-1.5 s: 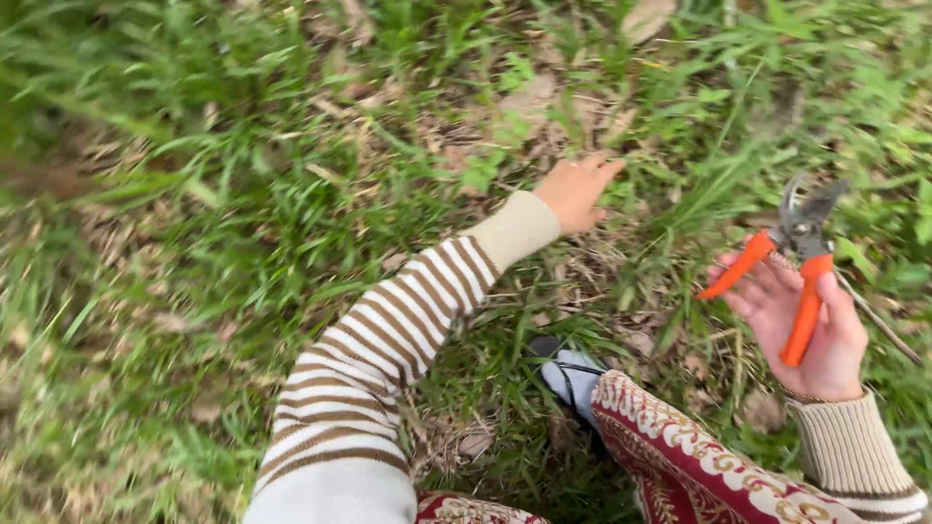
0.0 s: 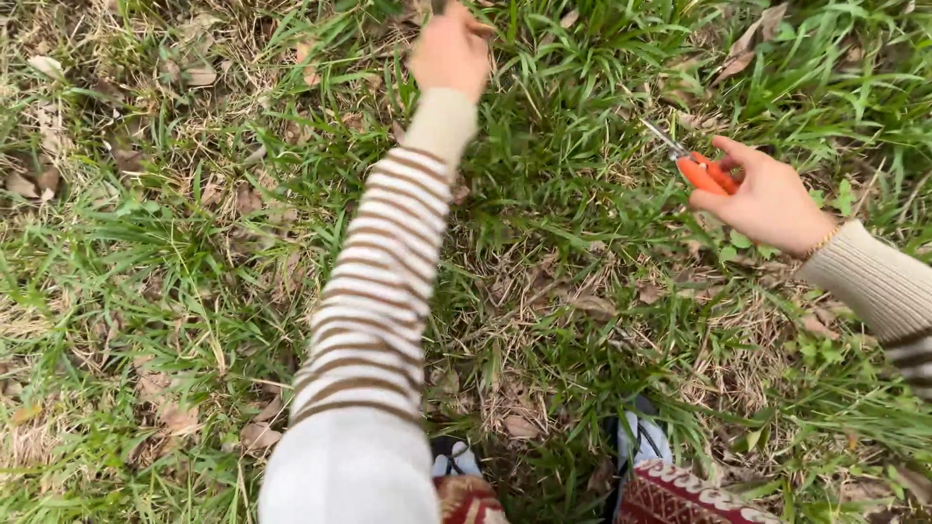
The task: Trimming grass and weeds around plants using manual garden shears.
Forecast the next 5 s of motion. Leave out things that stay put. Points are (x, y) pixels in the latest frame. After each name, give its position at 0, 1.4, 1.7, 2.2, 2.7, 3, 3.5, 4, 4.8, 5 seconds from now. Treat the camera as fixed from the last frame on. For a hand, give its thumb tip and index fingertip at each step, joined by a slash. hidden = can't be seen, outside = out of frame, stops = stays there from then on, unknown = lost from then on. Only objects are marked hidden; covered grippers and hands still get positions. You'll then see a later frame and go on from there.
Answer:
orange-handled garden shears: (693, 164) (552, 192) (568, 188) (613, 155) (564, 199) (532, 209) (553, 194) (550, 198) (516, 201) (538, 180)
left hand: (471, 38)/(474, 35) (509, 179)/(499, 182) (483, 146)/(475, 150) (529, 271)/(515, 261) (493, 211)/(462, 218) (481, 200)/(468, 205) (482, 189)/(470, 194) (463, 220)/(446, 200) (481, 157)/(460, 169) (489, 144)/(471, 150)
right hand: (690, 197)/(711, 137) (550, 213)/(568, 173) (562, 206)/(591, 176) (595, 171)/(626, 159) (562, 222)/(582, 178) (530, 232)/(540, 187) (564, 223)/(568, 168) (550, 221)/(569, 176) (513, 222)/(539, 190) (530, 199)/(561, 168)

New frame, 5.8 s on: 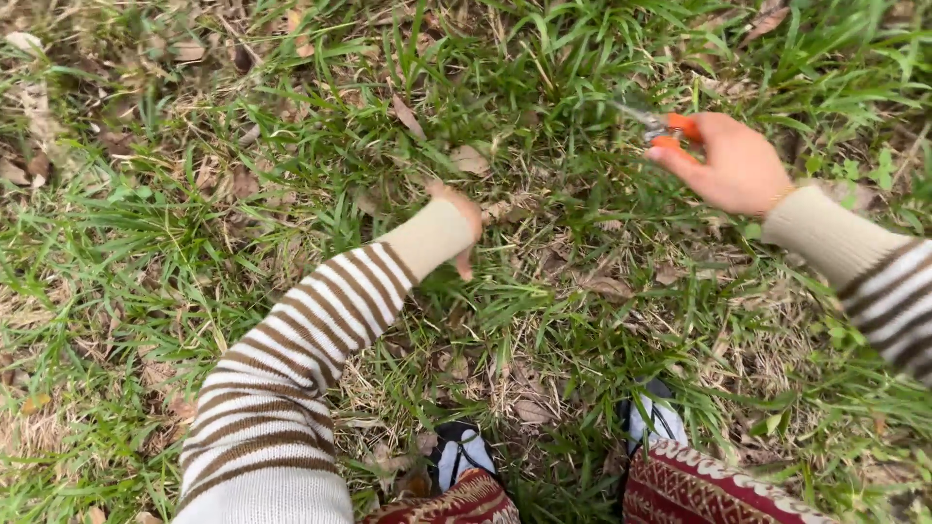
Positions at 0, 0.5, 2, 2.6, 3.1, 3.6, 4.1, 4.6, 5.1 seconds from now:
orange-handled garden shears: (663, 131) (667, 253) (602, 270) (690, 270) (648, 315) (872, 192) (805, 148) outside (760, 146)
left hand: (463, 280)/(461, 225) (598, 202)/(587, 191) (591, 178)/(588, 177) (603, 104)/(623, 69) (583, 327)/(591, 302) (611, 178)/(606, 155) (746, 136)/(759, 74) (751, 141)/(755, 66) (732, 95)/(724, 89)
right hand: (646, 151)/(680, 131) (657, 271)/(690, 254) (594, 285)/(620, 274) (675, 271)/(690, 277) (629, 335)/(661, 340) (860, 170)/(871, 194) (782, 149)/(797, 176) outside/(927, 94) (739, 162)/(793, 147)

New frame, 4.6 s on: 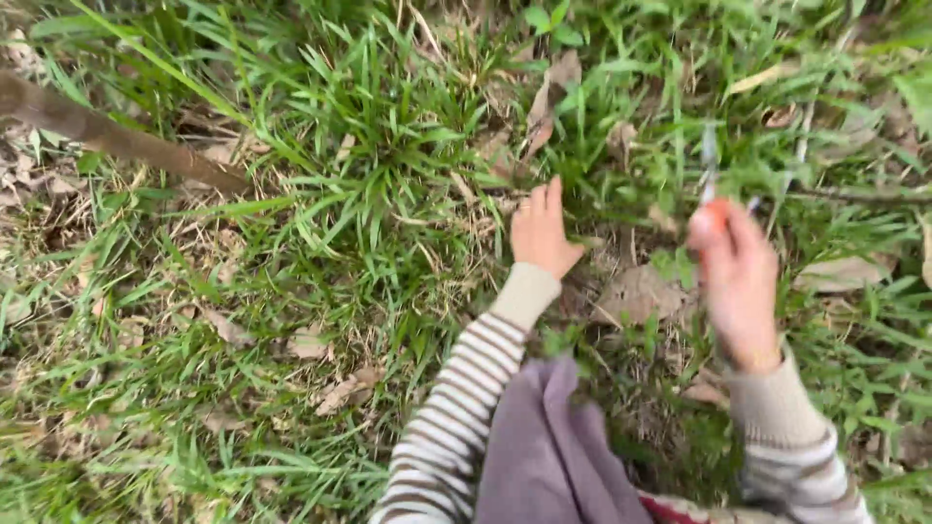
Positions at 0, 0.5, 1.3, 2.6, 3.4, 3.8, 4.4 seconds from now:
orange-handled garden shears: (711, 204) (592, 249) (633, 251) (621, 241) (597, 282) (570, 239) (483, 174)
left hand: (581, 248)/(556, 179) (558, 194)/(549, 188) (568, 297)/(544, 290) (587, 147)/(571, 146) (508, 375)/(482, 389) (429, 306)/(409, 318) (383, 153)/(438, 148)
right hand: (699, 214)/(700, 207) (577, 270)/(623, 244) (612, 266)/(657, 246) (606, 248)/(641, 250) (575, 295)/(601, 268) (561, 254)/(572, 241) (475, 198)/(506, 162)

